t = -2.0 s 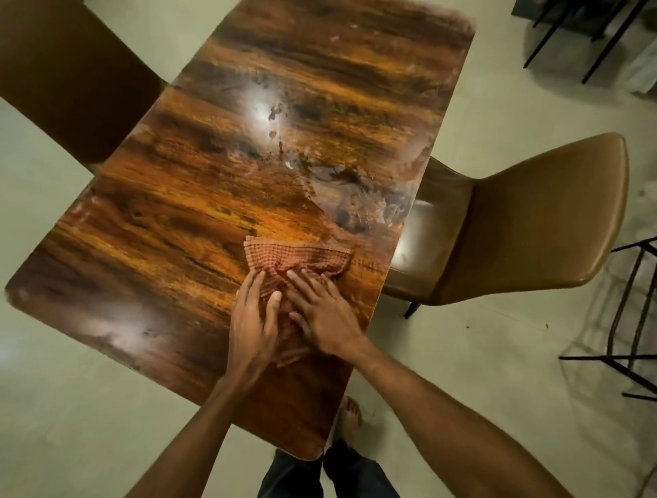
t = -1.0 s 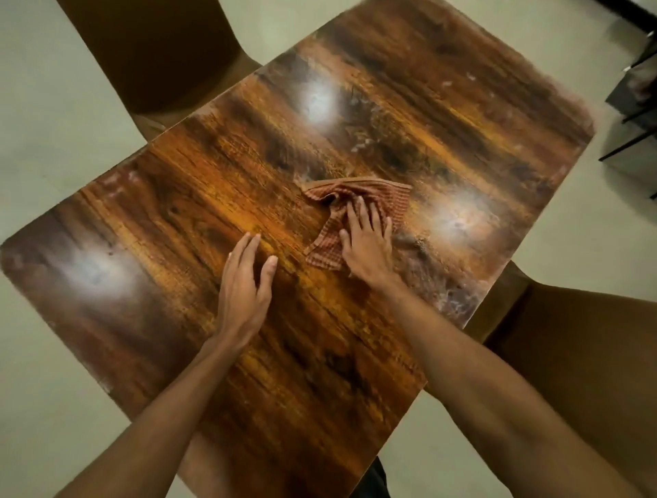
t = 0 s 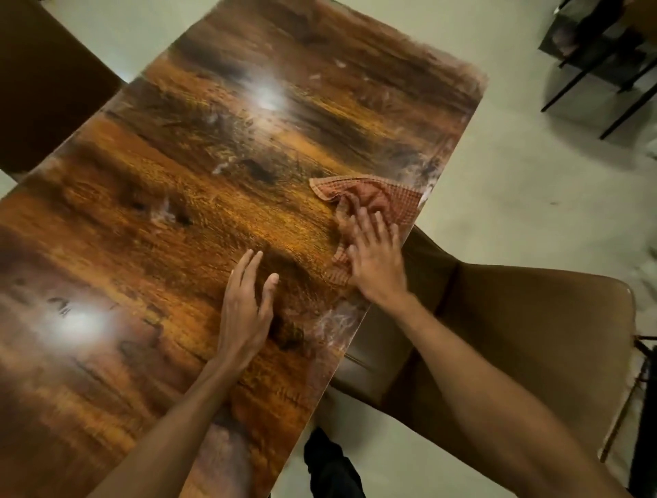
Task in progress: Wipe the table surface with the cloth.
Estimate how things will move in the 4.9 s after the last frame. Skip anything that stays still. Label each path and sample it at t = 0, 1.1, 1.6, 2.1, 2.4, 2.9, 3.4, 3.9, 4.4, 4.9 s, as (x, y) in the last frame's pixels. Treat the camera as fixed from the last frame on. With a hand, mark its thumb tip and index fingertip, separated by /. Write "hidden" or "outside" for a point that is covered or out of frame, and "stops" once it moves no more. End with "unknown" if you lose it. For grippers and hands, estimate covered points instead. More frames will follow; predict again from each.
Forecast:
red checkered cloth: (364, 214) (224, 398) (272, 272) (200, 222) (57, 208) outside (184, 364) (228, 455) (93, 474) outside
left hand: (273, 276)/(259, 252) (141, 401)/(139, 360) (151, 310)/(148, 282) (55, 254)/(62, 229) outside outside outside (89, 475)/(109, 416) outside outside
right hand: (348, 246)/(355, 216) (217, 438)/(222, 389) (244, 286)/(266, 255) (178, 229)/(197, 205) (40, 234)/(50, 208) outside (154, 395)/(183, 358) (193, 487)/(227, 449) (44, 495)/(86, 452) outside

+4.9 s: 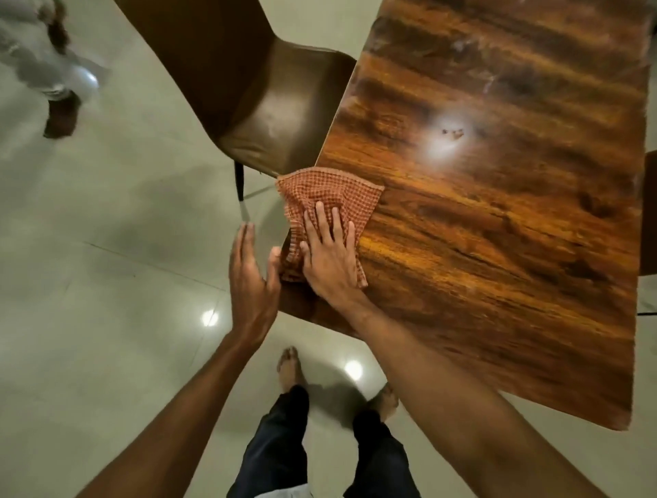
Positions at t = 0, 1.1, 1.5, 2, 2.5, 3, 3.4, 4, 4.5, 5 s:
red checkered cloth: (325, 216) (588, 366) (608, 365) (554, 291) (440, 179) (415, 141) (387, 90) (408, 98) (384, 73) (397, 15)
left hand: (274, 247)/(251, 224) (522, 358)/(503, 310) (545, 349)/(523, 304) (463, 265)/(446, 228) (344, 137)/(338, 113) (350, 89)/(351, 71) (347, 23)/(357, 12) (365, 8)/(383, 2) outside outside
right hand: (306, 243)/(310, 214) (551, 388)/(570, 363) (599, 386)/(608, 366) (517, 291)/(538, 270) (412, 188)/(434, 175) (386, 140)/(407, 127) (355, 96)/(377, 90) (376, 94)/(403, 95) (367, 67)/(390, 77) (383, 6)/(404, 15)

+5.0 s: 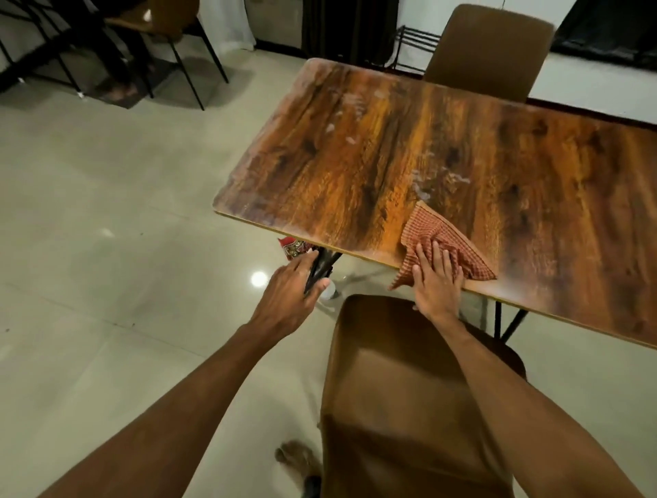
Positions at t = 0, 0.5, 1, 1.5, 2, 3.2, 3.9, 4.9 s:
red checkered cloth: (439, 249) (367, 221) (296, 200) (241, 179) (318, 200) (423, 157) (296, 122) (322, 141)
left hand: (325, 277)/(315, 250) (273, 229)/(273, 219) (211, 195)/(217, 192) (187, 169)/(195, 165) (227, 150)/(236, 147) (350, 120)/(352, 118) (256, 98)/(259, 94) (275, 90)/(283, 89)
right hand: (417, 265)/(423, 244) (343, 242)/(354, 224) (265, 221)/(276, 200) (217, 197)/(228, 182) (303, 203)/(327, 191) (401, 158)/(417, 154) (277, 131)/(285, 122) (305, 137)/(327, 138)

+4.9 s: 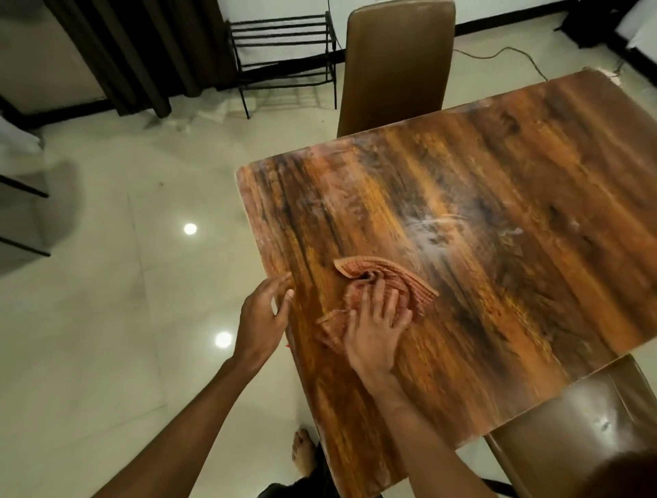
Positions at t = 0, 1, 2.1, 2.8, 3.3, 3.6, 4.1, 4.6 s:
red checkered cloth: (375, 298) (284, 186) (387, 156) (479, 110) (480, 160) (515, 239) (498, 221) (375, 153)
left hand: (291, 291)/(290, 276) (234, 162)/(235, 153) (356, 128)/(362, 122) (403, 95)/(409, 90) (420, 116)/(428, 110) (453, 170)/(461, 164) (433, 179)/(441, 172) (326, 134)/(329, 129)
right hand: (355, 309)/(369, 285) (279, 204)/(284, 187) (370, 159)/(390, 153) (455, 104)/(473, 103) (451, 160)/(473, 158) (499, 239)/(522, 242) (474, 221)/(493, 223) (361, 160)/(374, 152)

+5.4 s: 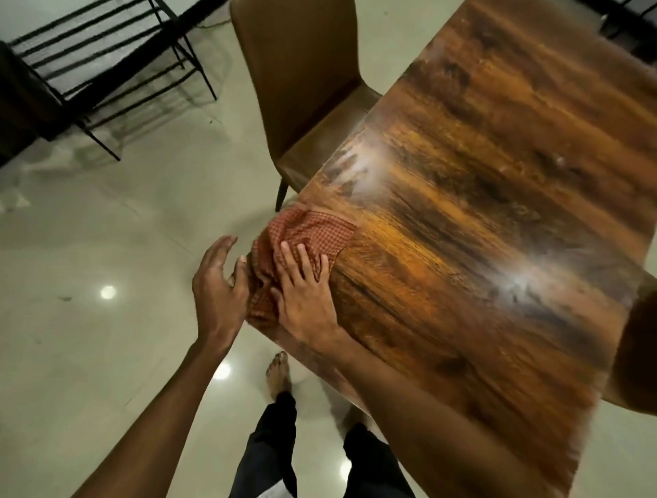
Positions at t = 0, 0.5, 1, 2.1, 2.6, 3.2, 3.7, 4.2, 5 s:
red checkered cloth: (296, 252) (410, 289) (518, 337) (257, 264) (376, 289) (312, 207) (352, 357) (429, 375) (559, 344)
left hand: (241, 258)/(234, 238) (388, 298)/(379, 277) (475, 338)/(469, 315) (205, 320)/(196, 296) (237, 301)/(230, 278) (270, 284)/(257, 264) (309, 360)/(291, 339) (370, 432)/(351, 407) (535, 411)/(511, 391)
right hand: (273, 288)/(281, 255) (405, 321)/(405, 290) (502, 372)/(506, 337) (238, 318)/(236, 277) (357, 312)/(375, 284) (290, 236)/(284, 207) (366, 397)/(344, 364) (441, 396)/(424, 361) (563, 380)/(539, 348)

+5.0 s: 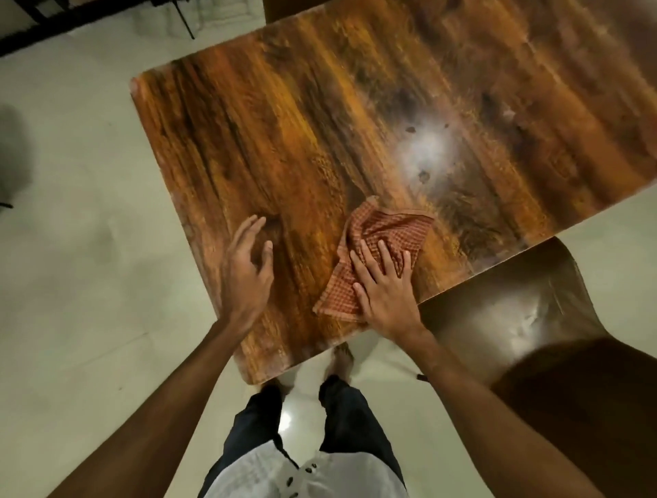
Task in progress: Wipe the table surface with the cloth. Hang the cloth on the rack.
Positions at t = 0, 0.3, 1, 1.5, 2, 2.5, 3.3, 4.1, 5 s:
red checkered cloth: (375, 254) (407, 251) (230, 284) (186, 181) (166, 118) (157, 83) outside outside outside
left hand: (268, 240)/(264, 220) (213, 285)/(203, 265) (113, 357)/(102, 333) (118, 260)/(108, 240) (127, 156)/(118, 139) (96, 110)/(91, 95) outside outside outside
right hand: (356, 283)/(358, 252) (389, 279)/(398, 251) (217, 323)/(218, 288) (176, 222)/(171, 193) (152, 153)/(146, 128) (142, 86)/(145, 64) outside outside outside

